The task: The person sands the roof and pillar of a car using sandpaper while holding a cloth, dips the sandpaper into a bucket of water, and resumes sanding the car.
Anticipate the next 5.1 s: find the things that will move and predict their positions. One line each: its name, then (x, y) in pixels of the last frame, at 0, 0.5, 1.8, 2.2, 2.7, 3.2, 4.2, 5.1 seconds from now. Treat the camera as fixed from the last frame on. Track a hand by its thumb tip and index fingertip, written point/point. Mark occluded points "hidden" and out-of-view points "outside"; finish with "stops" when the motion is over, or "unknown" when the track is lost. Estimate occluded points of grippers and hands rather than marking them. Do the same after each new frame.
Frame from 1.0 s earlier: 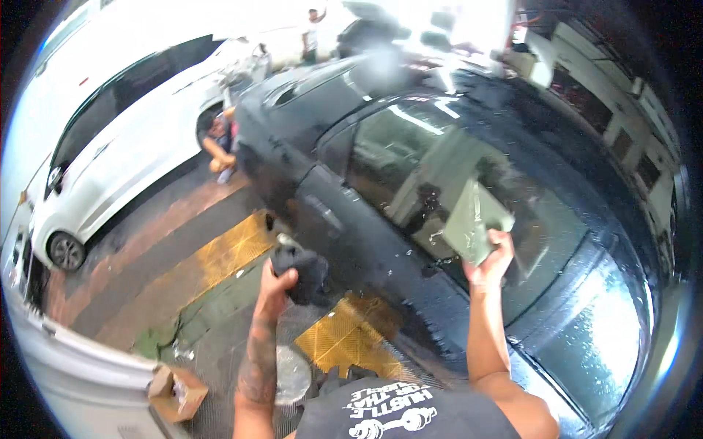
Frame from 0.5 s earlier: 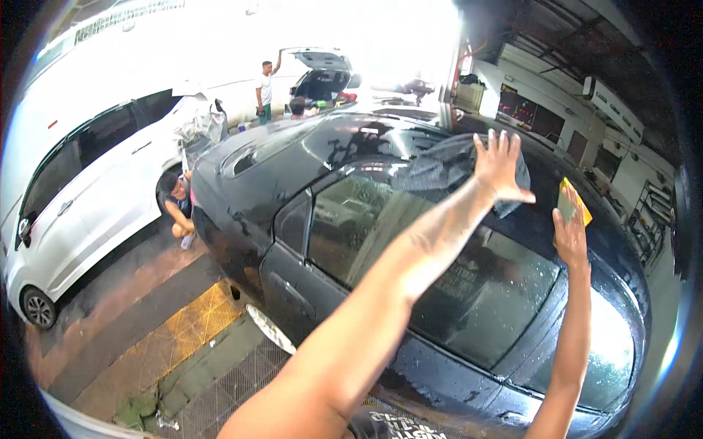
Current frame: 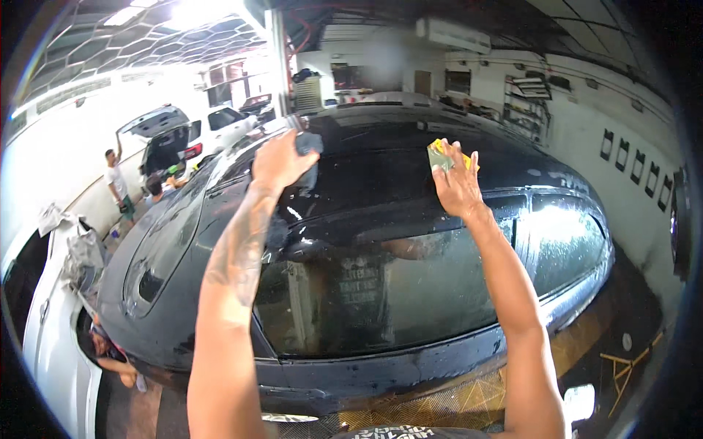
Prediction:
dark gray cloth: (306, 154) (279, 158) (275, 161) (276, 162) (273, 167) (284, 182) (315, 178) (284, 163)
yellow and gray-green sandpaper: (445, 157) (443, 170) (404, 169) (427, 171) (367, 194) (445, 180) (452, 168) (358, 169)
left hand: (311, 153)/(291, 136) (281, 153)/(267, 141) (284, 157)/(279, 140) (282, 154)/(279, 140) (278, 159)/(274, 145) (296, 183)/(293, 154) (354, 188)/(351, 167) (309, 148)/(306, 132)
right hand: (419, 173)/(424, 146) (401, 177)/(410, 166) (354, 176)/(381, 156) (374, 164)/(391, 167) (341, 192)/(363, 175) (416, 168)/(423, 178) (416, 167)/(431, 153) (351, 178)/(360, 155)

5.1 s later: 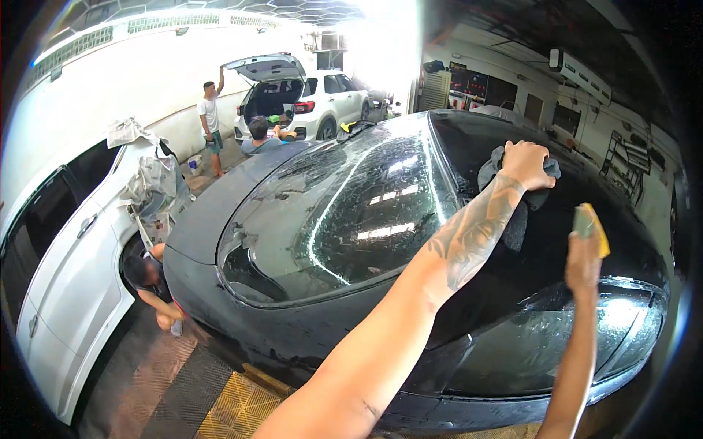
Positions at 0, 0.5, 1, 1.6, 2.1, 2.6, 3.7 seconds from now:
dark gray cloth: (516, 181) (522, 182) (523, 182) (519, 180) (546, 213) (513, 181) (542, 219)
yellow and gray-green sandpaper: (589, 228) (603, 240) (585, 226) (556, 226) (627, 255) (571, 235) (614, 246)
left hand: (555, 184)/(548, 161) (560, 185)/(552, 160) (561, 186)/(551, 158) (555, 170)/(539, 147) (583, 260)/(589, 224) (550, 181)/(543, 165) (572, 266)/(594, 229)
right hand: (583, 235)/(591, 214) (595, 240)/(603, 225) (575, 238)/(580, 213) (546, 244)/(554, 213) (612, 252)/(621, 239) (561, 243)/(574, 219) (604, 251)/(606, 244)

